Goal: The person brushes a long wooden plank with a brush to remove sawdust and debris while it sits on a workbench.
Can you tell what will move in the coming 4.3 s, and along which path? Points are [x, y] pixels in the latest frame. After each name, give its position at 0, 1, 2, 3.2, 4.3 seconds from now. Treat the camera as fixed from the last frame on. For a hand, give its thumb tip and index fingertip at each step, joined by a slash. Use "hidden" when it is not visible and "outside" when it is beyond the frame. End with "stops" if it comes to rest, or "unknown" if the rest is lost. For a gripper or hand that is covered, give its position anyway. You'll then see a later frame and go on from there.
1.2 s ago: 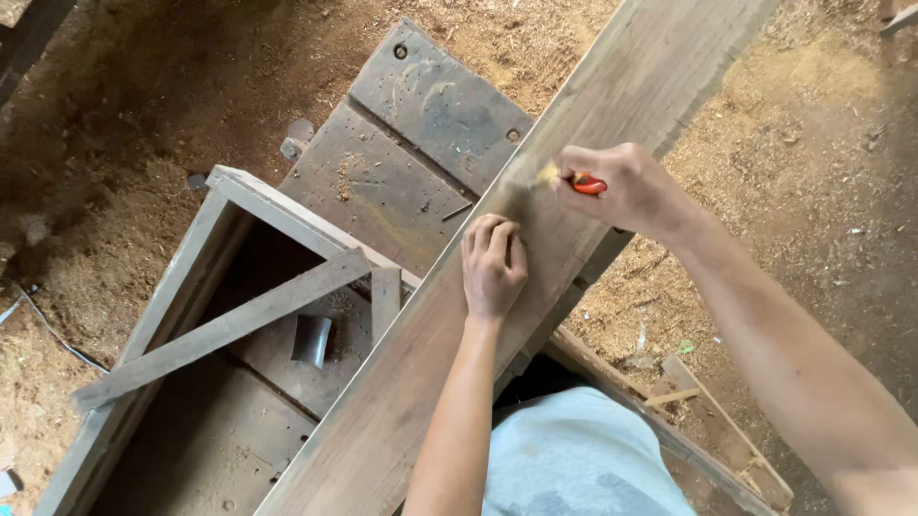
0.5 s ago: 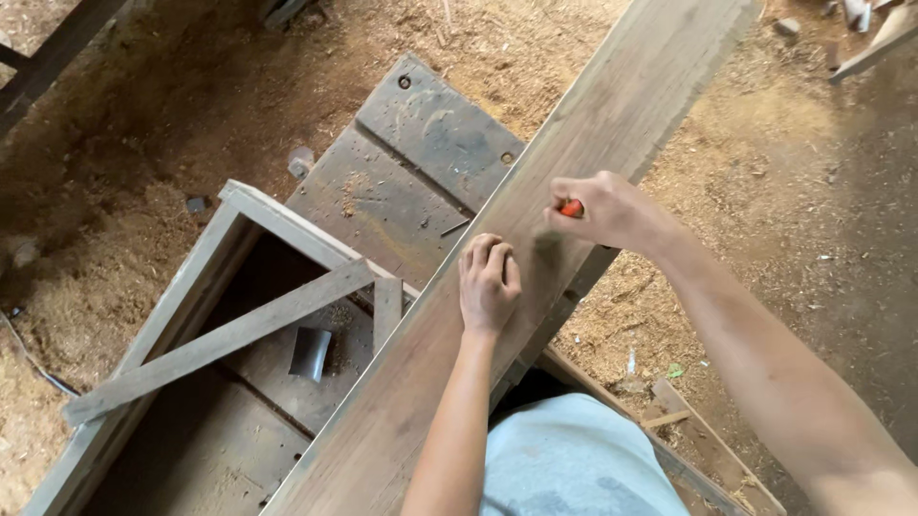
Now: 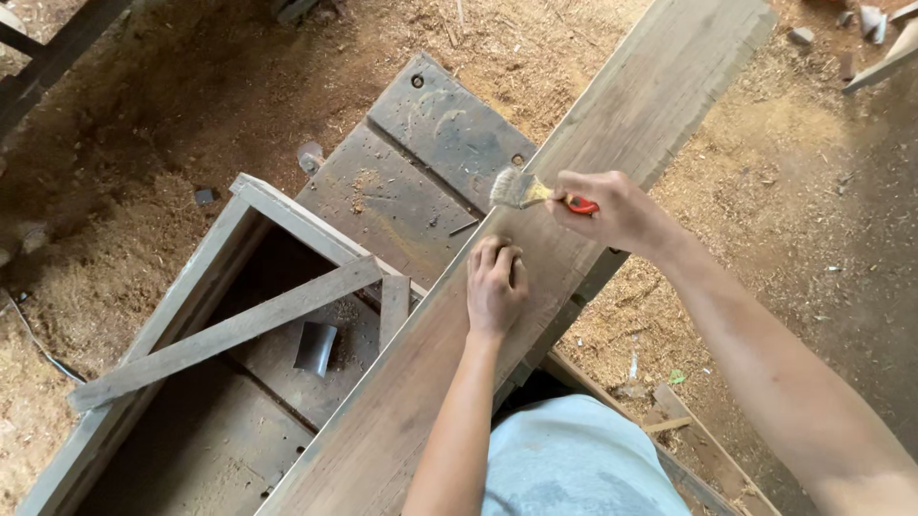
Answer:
paintbrush with red and yellow handle: [545, 195] [562, 232] [555, 257] [551, 269] [526, 259]
left hand: [516, 260]/[515, 252] [490, 282]/[487, 269] [491, 288]/[486, 273] [486, 285]/[483, 279] [481, 291]/[480, 284]
right hand: [548, 213]/[549, 208] [554, 237]/[565, 237] [545, 269]/[555, 269] [538, 280]/[555, 276] [525, 268]/[536, 262]

